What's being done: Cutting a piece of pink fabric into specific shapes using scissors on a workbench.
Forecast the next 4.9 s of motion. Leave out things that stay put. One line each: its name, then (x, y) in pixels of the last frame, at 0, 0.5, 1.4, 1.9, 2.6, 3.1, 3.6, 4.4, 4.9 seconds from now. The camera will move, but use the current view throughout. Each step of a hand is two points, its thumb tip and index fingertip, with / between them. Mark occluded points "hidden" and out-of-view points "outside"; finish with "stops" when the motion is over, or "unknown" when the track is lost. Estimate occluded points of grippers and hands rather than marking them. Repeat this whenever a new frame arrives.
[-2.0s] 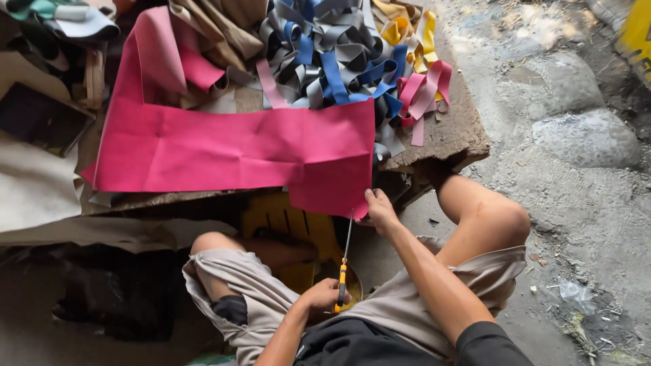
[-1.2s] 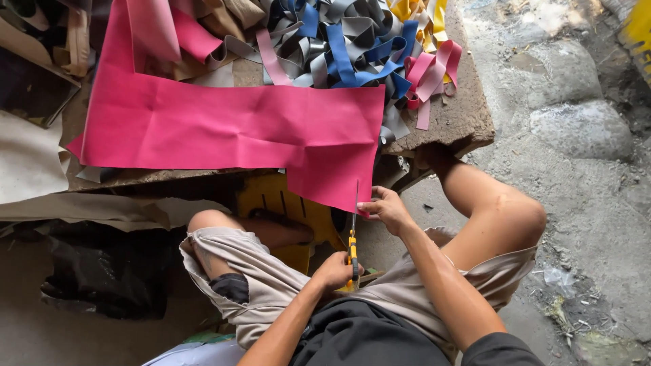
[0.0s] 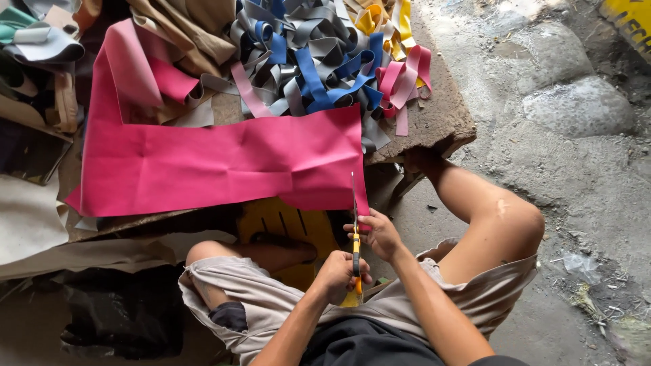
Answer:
yellow-handled scissors: (356, 234) (355, 229) (359, 163) (361, 128) (296, 230) (299, 222) (305, 225) (311, 230) (309, 237)
pink fabric strip: hidden hidden (371, 170) (376, 159) (384, 117) (366, 102) (441, 34) (424, 75) (424, 75)
left hand: (368, 269)/(365, 271) (366, 265)/(364, 267) (363, 187)/(365, 192) (363, 157)/(365, 161) (313, 257)/(313, 256) (314, 250)/(314, 249) (316, 251)/(317, 249) (327, 259)/(324, 252) (327, 267)/(328, 260)
right hand: (358, 219)/(355, 214) (362, 224)/(354, 210) (368, 223)/(356, 208) (372, 215)/(365, 208) (354, 134)/(352, 133) (370, 119)/(365, 98) (434, 38)/(437, 27) (348, 195)/(355, 184) (354, 190)/(353, 187)

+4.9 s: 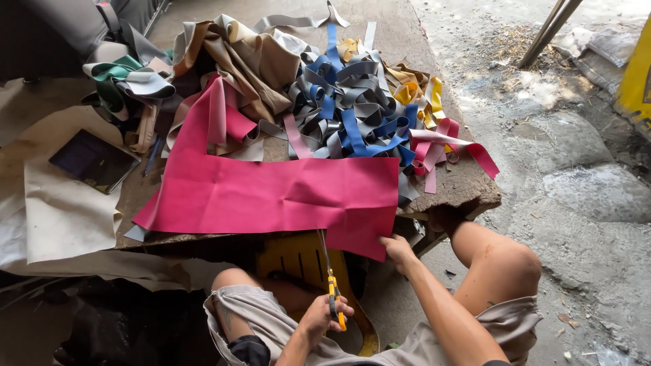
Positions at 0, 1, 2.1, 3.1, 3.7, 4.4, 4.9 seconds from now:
yellow-handled scissors: (332, 277) (380, 323) (379, 301) (374, 283) (369, 288) (378, 285) (383, 263)
large pink fabric sheet: (264, 193) (272, 194) (271, 193) (271, 196) (271, 198) (278, 207) (275, 206)
left hand: (347, 309)/(347, 303) outside (385, 343)/(387, 345) (381, 320)/(377, 318) (374, 323)/(374, 320) (377, 317)/(380, 316) (383, 298)/(383, 298)
right hand: (377, 238)/(376, 235) (396, 251)/(396, 224) (383, 258)/(386, 227) (382, 249)/(385, 217) (380, 253)/(385, 220) (393, 239)/(399, 212) (393, 244)/(404, 205)

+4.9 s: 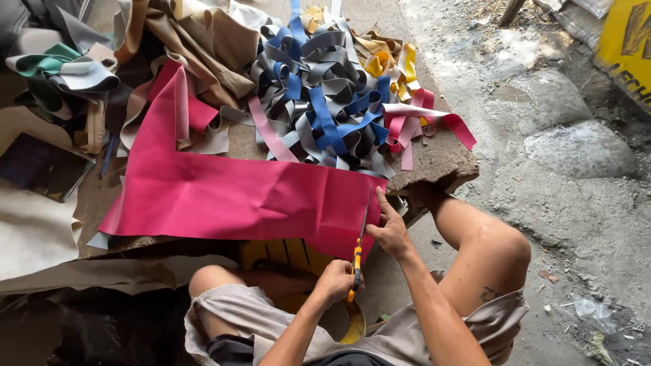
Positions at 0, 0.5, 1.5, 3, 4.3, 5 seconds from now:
yellow-handled scissors: (359, 247) (362, 231) (327, 286) (228, 142) (45, 78) (321, 230)
large pink fabric sheet: (244, 198) (248, 197) (241, 196) (241, 200) (205, 69) (233, 129)
pink fabric strip: hidden (382, 201) (412, 125) (399, 124) stops
left hand: (360, 282)/(361, 282) (369, 266)/(361, 265) (333, 319)/(329, 320) (214, 169)/(206, 160) (61, 113)/(37, 100) (336, 264)/(333, 257)
right hand: (366, 228)/(377, 186) (374, 230)/(382, 185) (406, 128)/(433, 87) (371, 190)/(374, 184) (339, 107)/(340, 106) (329, 173)/(327, 160)

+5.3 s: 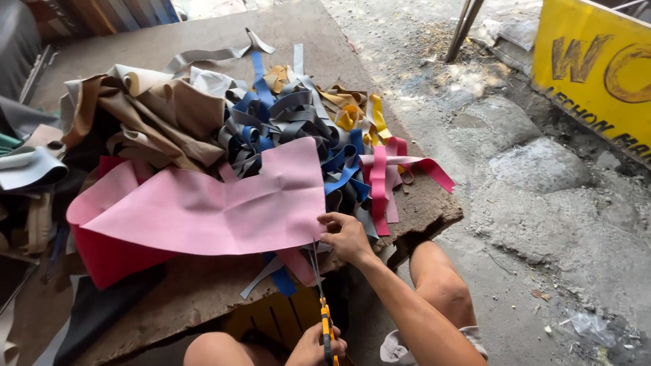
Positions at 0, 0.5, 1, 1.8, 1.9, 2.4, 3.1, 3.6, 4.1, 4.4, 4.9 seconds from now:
yellow-handled scissors: (323, 305) (333, 312) (322, 286) (332, 282) (336, 290) (337, 286) (340, 272) (338, 263) (332, 248) (330, 247) (320, 338)
large pink fabric sheet: (209, 211) (218, 213) (220, 220) (235, 224) (238, 223) (240, 231) (242, 236) (238, 241) (236, 241) (233, 240) (241, 242)
pink fabric strip: hidden hidden hidden hidden hidden hidden hidden (345, 236) (340, 227) (337, 222) (404, 177)
left hand: (342, 345)/(340, 335) (350, 354)/(347, 341) (340, 327)/(335, 321) (347, 319)/(345, 314) (352, 327)/(350, 323) (350, 322)/(347, 317) (356, 312)/(351, 305) (353, 301)/(349, 294) (350, 285)/(345, 280) (349, 284)/(345, 282) outside
right hand: (320, 236)/(317, 219) (321, 240)/(314, 227) (321, 246)/(320, 206) (336, 240)/(334, 200) (339, 231)/(338, 199) (344, 227)/(343, 194) (343, 225)/(341, 188) (341, 225)/(338, 183) (341, 242)/(339, 187) (345, 237)/(345, 184) (398, 171)/(397, 151)

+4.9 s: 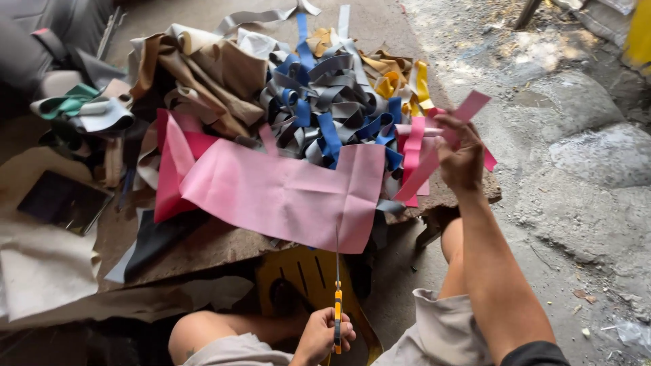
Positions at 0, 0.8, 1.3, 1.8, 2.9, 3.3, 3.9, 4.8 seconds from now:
yellow-handled scissors: (338, 291) (339, 305) (335, 303) (342, 298) (334, 315) (347, 318) (349, 312) (351, 305)
large pink fabric sheet: (273, 193) (265, 199) (252, 185) (235, 192) (218, 221) (229, 215) (234, 215) (241, 211)
pink fabric strip: (439, 147) (438, 172) stops
left hand: (351, 325)/(348, 324) (343, 344)/(339, 342) (344, 340)/(339, 336) (355, 335)/(354, 324) (345, 359)/(346, 348) (356, 357)/(357, 350) (359, 355)/(359, 346) (360, 346)/(363, 340)
right hand: (432, 138)/(433, 117) (370, 157)/(375, 159) (348, 135)/(342, 150) (338, 223)/(330, 198) (327, 293)/(327, 237) (348, 268)/(346, 237) (352, 272)/(353, 229) (357, 264)/(362, 223)

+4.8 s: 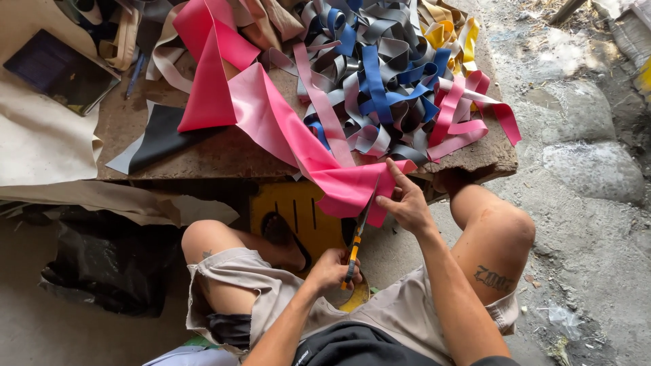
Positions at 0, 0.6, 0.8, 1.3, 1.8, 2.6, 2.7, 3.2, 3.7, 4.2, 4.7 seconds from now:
yellow-handled scissors: (357, 238) (361, 237) (363, 230) (371, 219) (376, 210) (369, 226) (361, 243) (350, 231) (303, 212) (291, 211) (323, 219)
large pink fabric sheet: (275, 120) (277, 121) (280, 120) (281, 117) (282, 119) (284, 129) (284, 129) (284, 129) (275, 121) (287, 118) (328, 100)
pink fabric strip: hidden hidden hidden hidden (402, 183) (426, 181) (437, 173) (441, 129) stops
left hand: (360, 273)/(362, 270) (361, 273)/(362, 270) (364, 266)/(360, 262) (375, 256)/(374, 251) (379, 246)/(377, 241) (365, 268)/(363, 262) (354, 278)/(354, 275) (350, 265)/(347, 260) (325, 233)/(317, 229) (318, 231)/(310, 227) (338, 250)/(333, 245)
right hand: (376, 199)/(388, 162) (389, 191)/(408, 152) (390, 195)/(411, 153) (391, 194)/(407, 151) (395, 197)/(413, 149) (423, 179)/(435, 148) (443, 154)/(448, 130) (439, 118)/(451, 104) (342, 199)/(359, 198) (376, 167)/(374, 166) (394, 114)/(400, 104)

